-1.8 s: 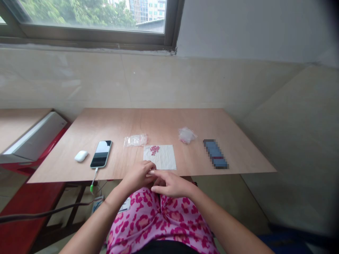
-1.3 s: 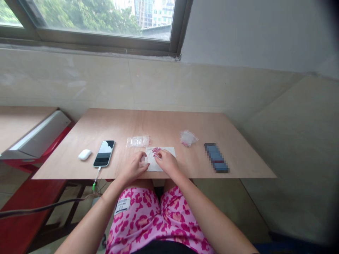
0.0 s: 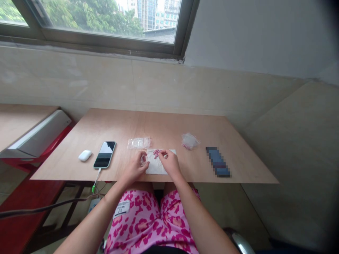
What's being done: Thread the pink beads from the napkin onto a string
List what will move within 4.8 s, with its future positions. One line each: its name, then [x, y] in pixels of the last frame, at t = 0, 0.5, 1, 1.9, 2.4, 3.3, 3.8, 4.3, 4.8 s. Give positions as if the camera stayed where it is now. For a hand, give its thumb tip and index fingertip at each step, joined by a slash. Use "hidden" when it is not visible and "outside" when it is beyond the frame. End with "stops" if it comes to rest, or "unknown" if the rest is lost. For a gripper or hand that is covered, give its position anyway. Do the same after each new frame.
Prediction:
right hand: [159, 153]/[158, 155] [155, 158]/[156, 158] [152, 153]/[150, 156] [154, 154]/[152, 156] [165, 153]/[164, 152] [164, 151]/[160, 148] [164, 149]/[162, 149] [162, 152]/[161, 153] [161, 154]/[161, 155]

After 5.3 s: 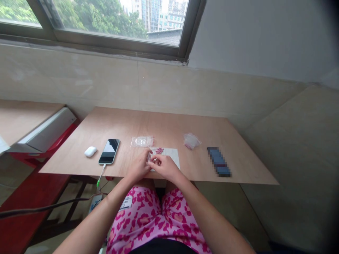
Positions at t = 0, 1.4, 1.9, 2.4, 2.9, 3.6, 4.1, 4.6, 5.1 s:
small clear zip bag: [150, 159] [166, 169] [165, 175] [166, 174] [168, 176] [167, 171] [170, 162] [172, 163] [191, 139]
left hand: [152, 163]/[153, 155] [167, 167]/[165, 169] [165, 171]/[164, 174] [166, 171]/[163, 174] [169, 172]/[159, 179] [167, 166]/[163, 168] [172, 172]/[170, 170] [170, 173]/[169, 171] [158, 161]/[157, 162]
right hand: [150, 163]/[150, 164] [171, 168]/[172, 167] [168, 171]/[167, 168] [170, 171]/[169, 174] [172, 170]/[172, 174] [172, 164]/[173, 167] [179, 156]/[179, 160] [176, 159]/[176, 160] [195, 138]/[199, 131]

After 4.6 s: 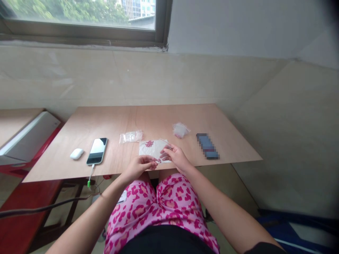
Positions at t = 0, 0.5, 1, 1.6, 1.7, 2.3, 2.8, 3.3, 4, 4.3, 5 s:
small clear zip bag: [161, 153] [180, 128] stops
small clear zip bag: hidden hidden [133, 136] [132, 136] [134, 139] [148, 158] [147, 159] [141, 155] [140, 153] stops
left hand: [157, 164]/[157, 161] [146, 153]/[146, 154] [133, 144]/[132, 131] [136, 137]/[135, 132] [136, 138]/[141, 139] [154, 164]/[151, 150] [153, 164]/[151, 151] [143, 158]/[143, 152] [143, 154]/[141, 148] stops
right hand: [162, 149]/[163, 150] [183, 127]/[186, 119] [178, 146]/[176, 140] [166, 158]/[164, 155] [164, 156]/[161, 154] [151, 159]/[151, 160] [151, 159]/[148, 163] [158, 145]/[156, 145] [148, 142]/[147, 144] [151, 144]/[149, 145] [145, 145]/[145, 147]

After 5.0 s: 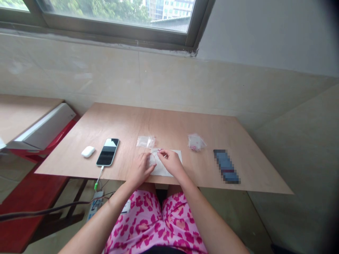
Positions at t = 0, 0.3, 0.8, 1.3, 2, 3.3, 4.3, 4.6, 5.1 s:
small clear zip bag: [151, 160] [151, 161] [151, 160] [151, 159] [151, 159] [149, 159] [148, 159] [145, 160] [144, 160]
left hand: [154, 164]/[152, 154] [154, 164]/[152, 154] [154, 163]/[152, 154] [153, 163]/[151, 154] [153, 163]/[151, 153] [152, 161]/[151, 152] [149, 162]/[149, 154] [147, 163]/[147, 149] [148, 163]/[147, 147]
right hand: [158, 154]/[157, 156] [166, 152]/[165, 153] [165, 153]/[164, 153] [159, 153]/[156, 154] [164, 145]/[163, 146] [155, 153]/[154, 154] [150, 160]/[148, 160] [147, 160]/[145, 161] [146, 161]/[143, 161]

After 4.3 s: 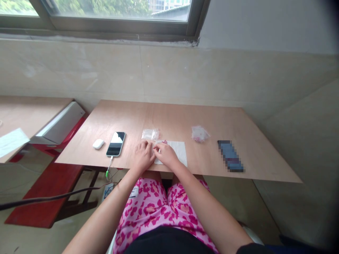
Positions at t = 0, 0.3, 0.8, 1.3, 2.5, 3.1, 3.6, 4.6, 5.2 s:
left hand: [154, 152]/[154, 145] [152, 153]/[152, 141] [153, 154]/[152, 139] [153, 152]/[153, 145] [153, 144]/[154, 144] [153, 144]/[156, 146] [154, 144]/[159, 144] [154, 146]/[160, 148] [153, 147]/[152, 145]
right hand: [155, 150]/[153, 151] [152, 151]/[151, 152] [151, 151]/[148, 151] [172, 149]/[170, 148] [154, 142]/[154, 143] [154, 143]/[155, 146] [156, 143]/[158, 144] [154, 147]/[148, 147] [169, 140]/[165, 139]

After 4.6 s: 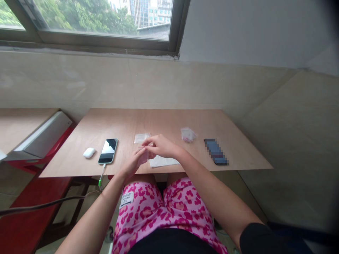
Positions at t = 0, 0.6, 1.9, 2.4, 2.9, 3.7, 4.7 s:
small clear zip bag: [144, 156] [141, 151] [144, 156] [143, 155] [144, 157] [143, 152] [155, 157]
left hand: [146, 148]/[153, 149] [146, 150]/[145, 148] [149, 155]/[150, 153] [146, 152]/[147, 149] [146, 152]/[147, 148] [149, 153]/[148, 150] [156, 157]/[159, 154]
right hand: [146, 148]/[141, 149] [160, 142]/[157, 142] [144, 147]/[148, 152] [154, 153]/[153, 155] [145, 163]/[144, 166] [161, 148]/[159, 147] [158, 153]/[155, 152]

